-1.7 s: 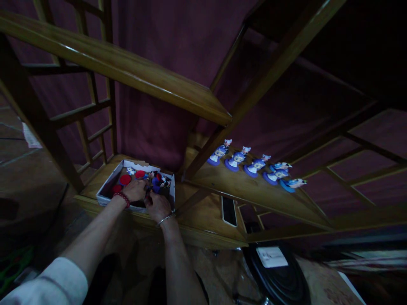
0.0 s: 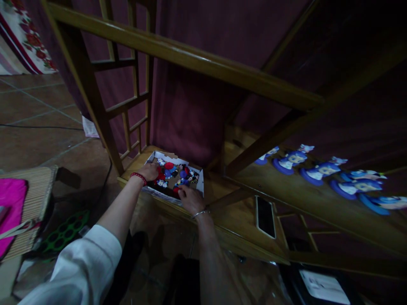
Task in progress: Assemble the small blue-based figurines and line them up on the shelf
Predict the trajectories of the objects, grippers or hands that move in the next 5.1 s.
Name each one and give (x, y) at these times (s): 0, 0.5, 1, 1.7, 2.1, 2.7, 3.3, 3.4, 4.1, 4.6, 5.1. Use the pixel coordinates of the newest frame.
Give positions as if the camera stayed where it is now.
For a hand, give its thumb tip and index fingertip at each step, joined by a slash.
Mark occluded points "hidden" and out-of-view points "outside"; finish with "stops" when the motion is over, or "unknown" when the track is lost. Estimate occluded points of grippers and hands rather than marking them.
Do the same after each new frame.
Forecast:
left hand: (158, 172)/(160, 170) (159, 180)/(160, 180) (160, 172)/(161, 171) unknown

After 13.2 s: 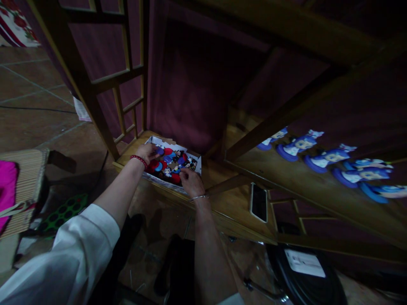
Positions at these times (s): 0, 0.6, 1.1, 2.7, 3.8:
right hand: (181, 173)/(178, 170) (180, 172)/(178, 167) (181, 169)/(183, 159) (181, 170)/(185, 164) (175, 167)/(182, 157)

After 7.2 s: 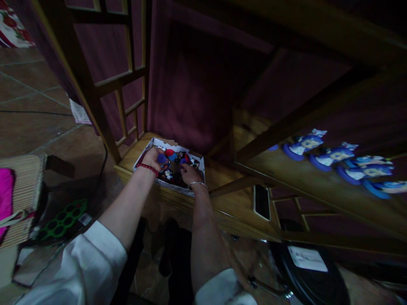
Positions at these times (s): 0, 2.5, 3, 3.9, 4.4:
purple round figurine base: (162, 158) (156, 151) (160, 153) stops
left hand: (165, 153)/(165, 152) (156, 146)/(156, 142) (163, 149)/(162, 147) stops
right hand: (181, 170)/(179, 166) (165, 164)/(161, 154) unknown

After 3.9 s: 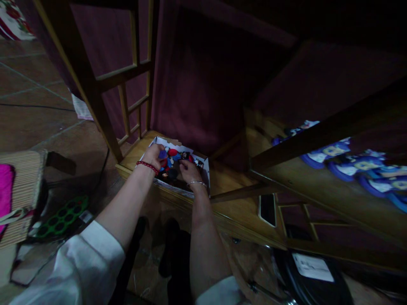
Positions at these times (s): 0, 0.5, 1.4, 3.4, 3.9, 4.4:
right hand: (180, 165)/(178, 161) (177, 164)/(173, 160) (186, 166)/(183, 158) (196, 167)/(196, 158) (199, 165)/(198, 156) (193, 169)/(194, 158)

